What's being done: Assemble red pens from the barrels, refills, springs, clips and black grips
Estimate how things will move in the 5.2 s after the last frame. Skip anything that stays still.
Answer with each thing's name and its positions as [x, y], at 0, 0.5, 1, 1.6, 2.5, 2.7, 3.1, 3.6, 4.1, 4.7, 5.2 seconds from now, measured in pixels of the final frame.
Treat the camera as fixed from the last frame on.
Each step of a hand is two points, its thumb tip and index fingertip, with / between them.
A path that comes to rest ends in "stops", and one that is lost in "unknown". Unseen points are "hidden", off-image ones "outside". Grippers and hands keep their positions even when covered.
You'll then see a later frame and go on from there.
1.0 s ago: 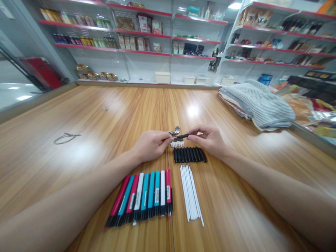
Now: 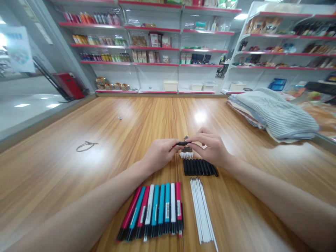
black pen grip: [183, 143] [185, 144] [187, 145] [187, 146] [188, 147] stops
right hand: [191, 146]/[187, 142] [193, 148]/[189, 143] [193, 148]/[187, 143] [192, 149]/[190, 144] [191, 150]/[190, 146] stops

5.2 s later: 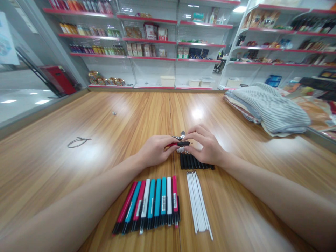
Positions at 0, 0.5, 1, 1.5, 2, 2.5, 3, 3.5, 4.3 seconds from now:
red pen barrel: [171, 145] [169, 141] [166, 137] [168, 140] [166, 137] [173, 139] [171, 136] [168, 138] [172, 139]
black pen grip: [184, 143] [184, 144] [177, 132] [178, 137] [175, 132] [184, 131] [180, 131] [180, 135] [181, 137]
left hand: [177, 147]/[180, 144] [177, 148]/[181, 145] [173, 138]/[173, 136] [172, 141]/[176, 139] [169, 137]/[169, 139] [184, 141]/[188, 135] [176, 136]/[178, 139] [174, 139]/[178, 136] [176, 141]/[179, 137]
right hand: [187, 148]/[183, 141] [187, 147]/[183, 144] [198, 129]/[193, 133] [195, 132]/[193, 135] [194, 133]/[192, 136] [185, 147]/[183, 140] [189, 140]/[186, 137] [191, 136]/[188, 132] [190, 139]/[185, 134]

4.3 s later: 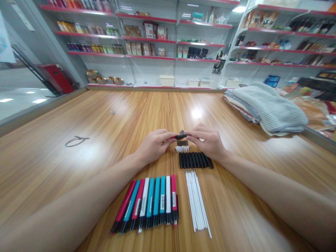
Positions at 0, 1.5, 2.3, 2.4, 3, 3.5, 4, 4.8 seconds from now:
red pen barrel: [171, 138] [169, 129] [169, 128] [169, 129] [169, 130] stops
black pen grip: [181, 137] [185, 131] [184, 132] stops
left hand: [175, 140]/[179, 136] [161, 124]/[163, 131] [162, 126]/[164, 124] [162, 127]/[164, 124] [164, 123]/[165, 127] [163, 124]/[164, 124] [162, 123]/[164, 128] [165, 124]/[165, 128]
right hand: [189, 138]/[184, 134] [191, 134]/[191, 133] [192, 136]/[195, 141] stops

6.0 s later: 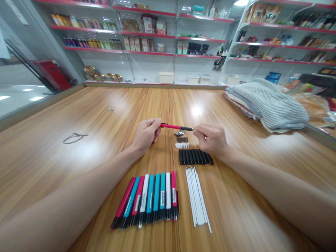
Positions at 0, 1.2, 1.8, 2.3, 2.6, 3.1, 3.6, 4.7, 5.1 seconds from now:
red pen barrel: [170, 126] [169, 129] [170, 128] [170, 130] [171, 131] [174, 130] [166, 125] [168, 135] [168, 134]
black pen grip: [186, 129] [185, 131] [186, 130] [186, 130] [188, 131] [190, 130] [181, 135] [169, 152] [169, 151]
silver pen tip: [194, 130] [193, 131] [193, 131] [194, 130] hidden hidden hidden [170, 163] [170, 161]
left hand: [162, 120]/[160, 130] [164, 124]/[165, 123] [165, 125]/[164, 120] [165, 124]/[167, 127] [167, 125]/[171, 130] [170, 131]/[173, 128] [162, 119]/[161, 122] [170, 125]/[171, 120] [170, 125]/[170, 118]
right hand: [196, 132]/[197, 137] [195, 135]/[199, 139] [195, 134]/[199, 139] [194, 132]/[196, 136] [194, 131]/[199, 138] [197, 128]/[202, 139] [189, 136]/[192, 146] [194, 127]/[195, 139] [193, 127]/[195, 139]

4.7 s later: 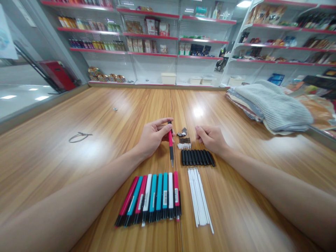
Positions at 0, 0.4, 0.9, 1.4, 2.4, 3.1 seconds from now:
red pen barrel: [170, 136] [170, 135] [170, 136] [170, 136] [108, 138] [90, 147]
black pen grip: [172, 153] [171, 152] [172, 152] [171, 153] [97, 152] [78, 160]
silver pen tip: [172, 163] [172, 161] [173, 161] [171, 164] [90, 160] hidden
left hand: [173, 126]/[174, 120] [172, 125]/[173, 119] [172, 126]/[169, 121] [172, 126]/[171, 121] [121, 133]/[117, 132] [106, 138]/[99, 139]

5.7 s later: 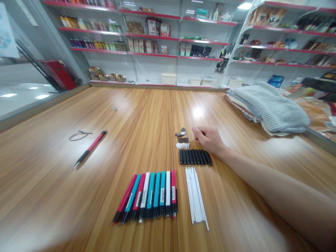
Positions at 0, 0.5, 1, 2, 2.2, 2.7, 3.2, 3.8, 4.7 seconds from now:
red pen barrel: [125, 197] [125, 197] [125, 197] [127, 197] [124, 197] [140, 153] [165, 130] [166, 131] [170, 138]
right hand: [195, 128]/[198, 140] [195, 128]/[198, 140] [194, 129]/[196, 135] [195, 129]/[197, 134] [195, 129]/[196, 134] [195, 129]/[196, 134] [194, 129]/[196, 134] [192, 136]/[190, 135] [198, 134]/[199, 135]

